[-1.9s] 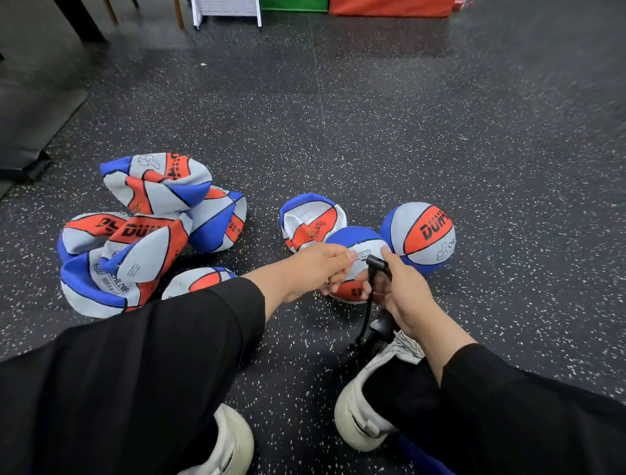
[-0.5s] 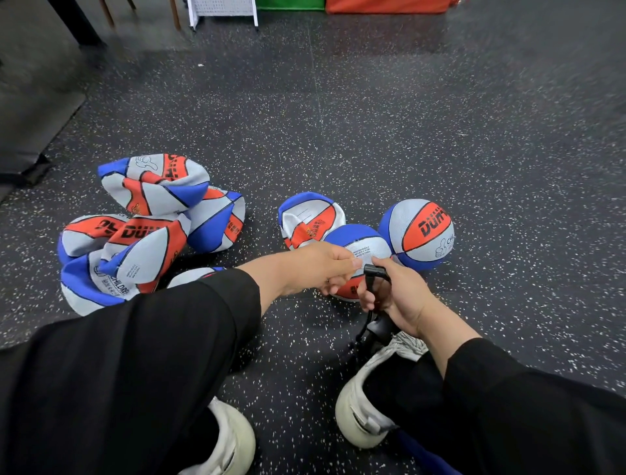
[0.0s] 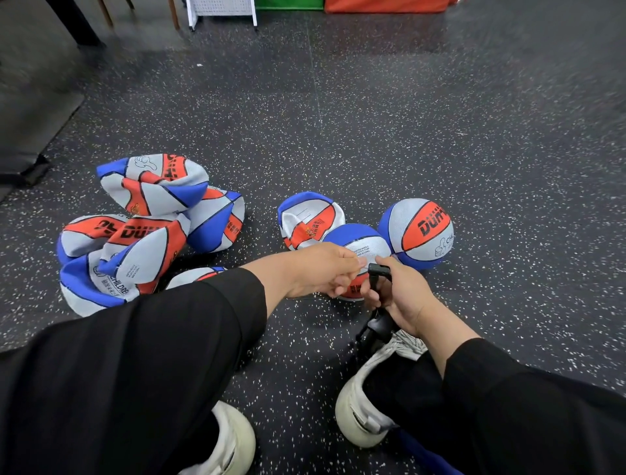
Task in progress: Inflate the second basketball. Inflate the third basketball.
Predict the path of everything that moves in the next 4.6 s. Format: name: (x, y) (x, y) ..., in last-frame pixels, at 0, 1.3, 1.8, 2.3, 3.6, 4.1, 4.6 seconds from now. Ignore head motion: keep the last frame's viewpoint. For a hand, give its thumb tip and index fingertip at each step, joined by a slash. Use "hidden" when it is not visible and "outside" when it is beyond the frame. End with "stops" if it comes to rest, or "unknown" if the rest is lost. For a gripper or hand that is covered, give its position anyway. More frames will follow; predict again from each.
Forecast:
inflated red, white and blue basketball: (416, 233) (416, 233) (413, 228) (413, 228) (447, 210) stops
inflated red, white and blue basketball: (356, 261) (354, 260) (353, 255) (359, 245) (399, 192) (357, 219) (357, 219)
deflated red, white and blue basketball: (310, 221) (310, 221) (310, 221) (310, 221) (315, 217) (313, 221) (285, 224)
left hand: (364, 262)/(348, 275) (337, 254)/(340, 263) (349, 248)/(314, 237) (358, 243)/(324, 246) (317, 245)/(314, 229) (294, 237)/(303, 218) (286, 249)/(280, 242)
right hand: (375, 258)/(362, 280) (381, 245)/(360, 268) (407, 235)/(435, 223) (404, 234)/(445, 213) (362, 195)/(359, 193) (333, 254)/(328, 247) (337, 247)/(333, 236)

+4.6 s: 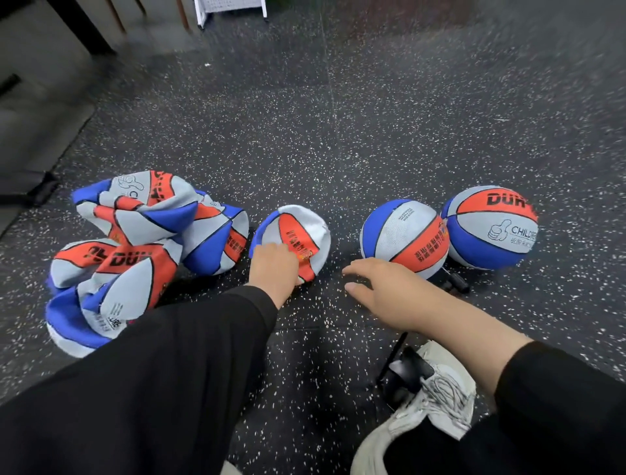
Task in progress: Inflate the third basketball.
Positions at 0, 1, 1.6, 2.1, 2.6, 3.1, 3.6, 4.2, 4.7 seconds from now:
deflated red, white and blue basketball: (291, 243) (315, 184) (317, 191) (307, 186) (297, 191) (302, 192) (300, 204) (296, 210) (316, 261)
left hand: (291, 273)/(285, 264) (284, 204)/(314, 180) (251, 160)/(272, 165) (245, 172)/(273, 176) (251, 156)/(266, 143) (251, 180)/(265, 155) (231, 174)/(268, 190) (304, 296)/(261, 131) (294, 253)/(290, 217)
right hand: (347, 283)/(342, 265) (358, 164)/(315, 188) (382, 157)/(382, 205) (342, 185)/(354, 143) (278, 250)/(332, 111) (295, 229)/(329, 101) (343, 188)/(328, 121) (323, 199)/(298, 180) (355, 234)/(329, 220)

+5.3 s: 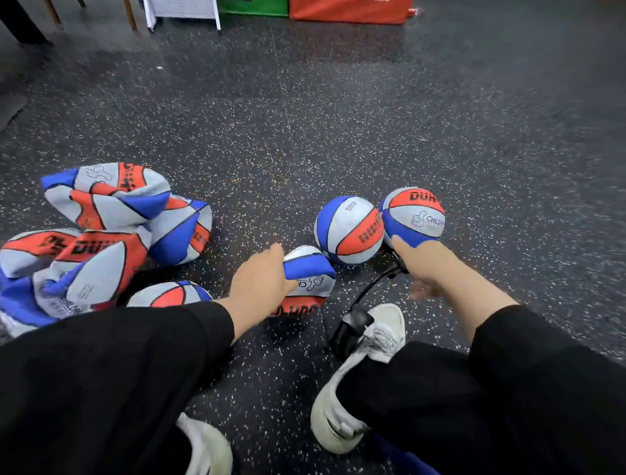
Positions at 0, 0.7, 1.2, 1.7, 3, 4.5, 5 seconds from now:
deflated red, white and blue basketball: (301, 281) (309, 294) (303, 279) (305, 280) (309, 293) (291, 289) (286, 295)
black air pump with hose: (352, 327) (349, 328) (347, 330) (347, 331) (346, 341) (351, 330) (347, 331)
left hand: (290, 277)/(276, 268) (315, 296)/(292, 291) (307, 282)/(285, 278) (312, 282)/(290, 278) (316, 291)/(292, 295) (303, 281)/(276, 283) (274, 286)/(262, 284)
right hand: (398, 245)/(406, 257) (336, 246)/(333, 251) (325, 253)/(323, 261) (327, 249)/(325, 257) (327, 282)/(327, 276) (322, 261)/(333, 268) (344, 286)/(356, 294)

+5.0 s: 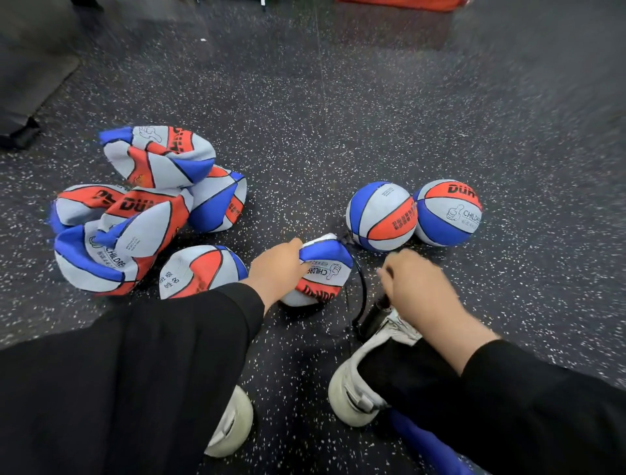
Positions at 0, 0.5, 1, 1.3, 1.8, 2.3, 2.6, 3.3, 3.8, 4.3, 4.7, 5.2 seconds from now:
black air pump with hose: (379, 309) (362, 321) (383, 300) (361, 321) (381, 300) (359, 324) (381, 298) (376, 304) (362, 319) (382, 295) (348, 307) (384, 294)
left hand: (306, 260)/(295, 257) (305, 268)/(291, 261) (297, 269)/(286, 262) (297, 271)/(288, 261) (292, 271)/(286, 266) (301, 277)/(295, 263) (304, 277)/(296, 262) (306, 280)/(297, 258) (306, 275)/(293, 256) (311, 274)/(296, 255) stops
right hand: (379, 266)/(390, 274) (364, 292)/(368, 302) (394, 241)/(398, 251) (369, 301)/(371, 307) (393, 235)/(396, 247) (363, 293)/(363, 291) (396, 229)/(394, 242) (389, 242)/(386, 250) (368, 300)/(370, 303) (392, 222)/(390, 233) (352, 293)/(356, 304) (403, 228)/(398, 232)

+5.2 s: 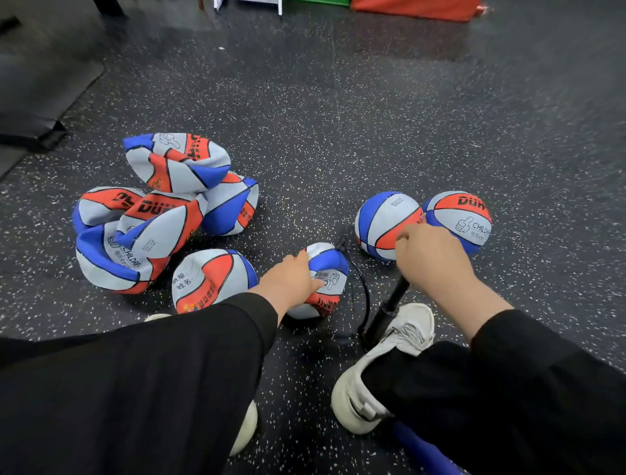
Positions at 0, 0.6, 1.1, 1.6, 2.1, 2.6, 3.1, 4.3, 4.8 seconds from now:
black air pump with hose: (390, 304) (370, 325) (369, 327) (385, 306) (365, 327) (385, 312) (376, 328) (364, 332) (367, 331)
left hand: (320, 281)/(303, 262) (323, 293)/(304, 264) (322, 291)/(303, 257) (322, 306)/(305, 260) (326, 305)/(311, 254) (326, 305)/(310, 251) (324, 306)/(309, 252) (325, 306)/(310, 253) (323, 307)/(306, 262)
right hand: (411, 239)/(405, 242) (376, 285)/(373, 287) (385, 286)/(378, 291) (399, 247)/(390, 249) (372, 298)/(371, 298) (401, 246)/(396, 250) (390, 286)/(382, 275) (376, 297)/(375, 301) (370, 306)/(379, 302)

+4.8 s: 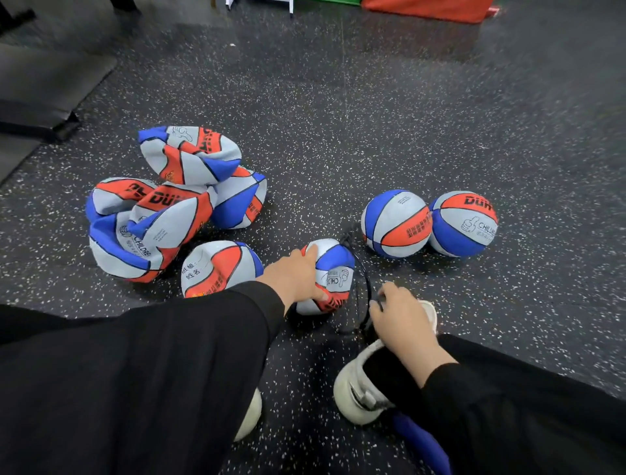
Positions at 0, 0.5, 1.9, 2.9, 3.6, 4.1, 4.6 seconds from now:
black air pump with hose: (371, 325) (389, 302) (370, 327) (383, 313) (373, 325) (375, 322) (387, 304)
right hand: (375, 301)/(383, 297) (393, 235)/(409, 249) (385, 294)/(380, 296) (401, 251)/(394, 248) (387, 291)/(382, 288) (394, 272)/(390, 274) (406, 242)/(396, 239)

